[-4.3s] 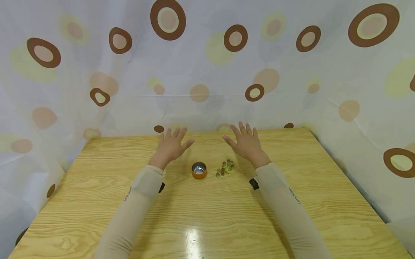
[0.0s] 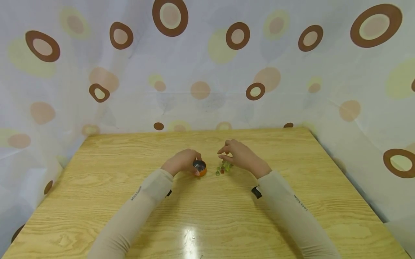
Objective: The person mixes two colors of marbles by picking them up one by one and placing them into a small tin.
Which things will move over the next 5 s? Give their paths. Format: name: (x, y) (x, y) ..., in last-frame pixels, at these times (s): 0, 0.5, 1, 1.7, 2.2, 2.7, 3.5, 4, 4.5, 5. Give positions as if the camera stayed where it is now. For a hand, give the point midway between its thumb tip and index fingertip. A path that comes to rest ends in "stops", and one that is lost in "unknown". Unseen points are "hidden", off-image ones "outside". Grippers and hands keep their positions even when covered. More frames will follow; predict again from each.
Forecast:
green glass marble: (217, 173) (217, 173) (217, 173) (217, 173) (217, 173) (217, 172) (215, 171) (214, 169) (212, 166) (208, 163)
right hand: (223, 156) (224, 164) (222, 169) (222, 171) (221, 172) (221, 172) (219, 170) (219, 168) (217, 164) (213, 162)

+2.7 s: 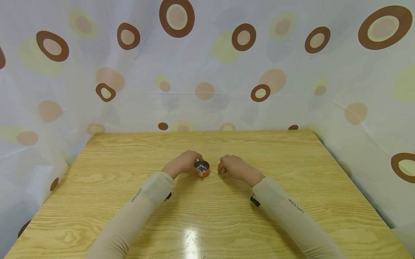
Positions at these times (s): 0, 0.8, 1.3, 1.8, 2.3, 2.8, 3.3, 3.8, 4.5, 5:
green glass marble: (220, 173) (219, 172) (218, 169) (216, 167) (211, 164) (207, 164) (206, 164) (205, 165) hidden hidden
right hand: (224, 174) (223, 171) (223, 169) (221, 165) (217, 163) (212, 164) (210, 165) (208, 166) (217, 161) (223, 162)

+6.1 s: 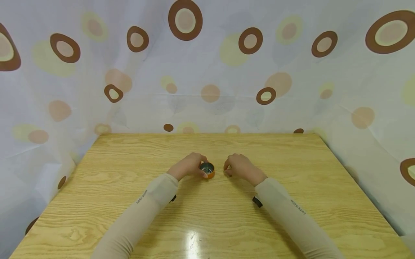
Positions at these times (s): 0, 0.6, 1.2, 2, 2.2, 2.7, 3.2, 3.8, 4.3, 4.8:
green glass marble: (226, 171) (224, 170) (220, 165) (212, 164) (210, 164) (209, 166) hidden hidden hidden hidden
right hand: (228, 171) (228, 168) (223, 164) (217, 164) (215, 164) (212, 166) (216, 164) (226, 158) (234, 155) (243, 158)

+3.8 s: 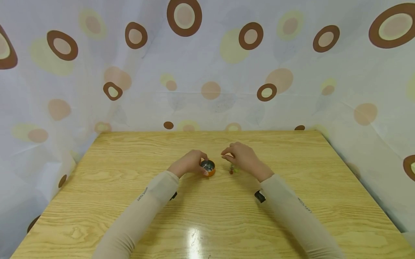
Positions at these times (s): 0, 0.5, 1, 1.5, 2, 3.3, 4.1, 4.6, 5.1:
green glass marble: hidden hidden (241, 161) (241, 161) (241, 161) (241, 159) (229, 154) (220, 157) (211, 164)
right hand: (227, 156) (235, 153) (243, 155) (244, 159) (244, 160) (243, 157) (233, 154) (224, 157) (216, 163)

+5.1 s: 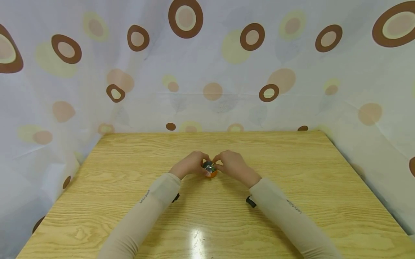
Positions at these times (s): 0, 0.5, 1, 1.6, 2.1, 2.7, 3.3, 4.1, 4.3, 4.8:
green glass marble: (239, 162) (239, 162) (239, 162) (239, 162) (239, 162) (239, 162) (239, 160) (239, 160) (238, 158) (227, 157)
right hand: (218, 164) (214, 164) (220, 162) (231, 158) (242, 157) (242, 159) (242, 159) (242, 159) (241, 158) (231, 157)

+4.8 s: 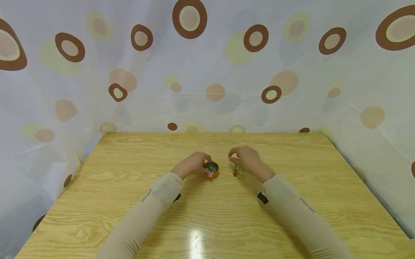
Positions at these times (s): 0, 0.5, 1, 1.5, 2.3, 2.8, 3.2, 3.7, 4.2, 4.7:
green glass marble: (229, 158) (218, 164) (213, 164) (212, 164) hidden hidden hidden hidden hidden hidden
right hand: (233, 158) (222, 164) (217, 165) (215, 165) (219, 163) (226, 161) (235, 161) (246, 160) (248, 164) (248, 165)

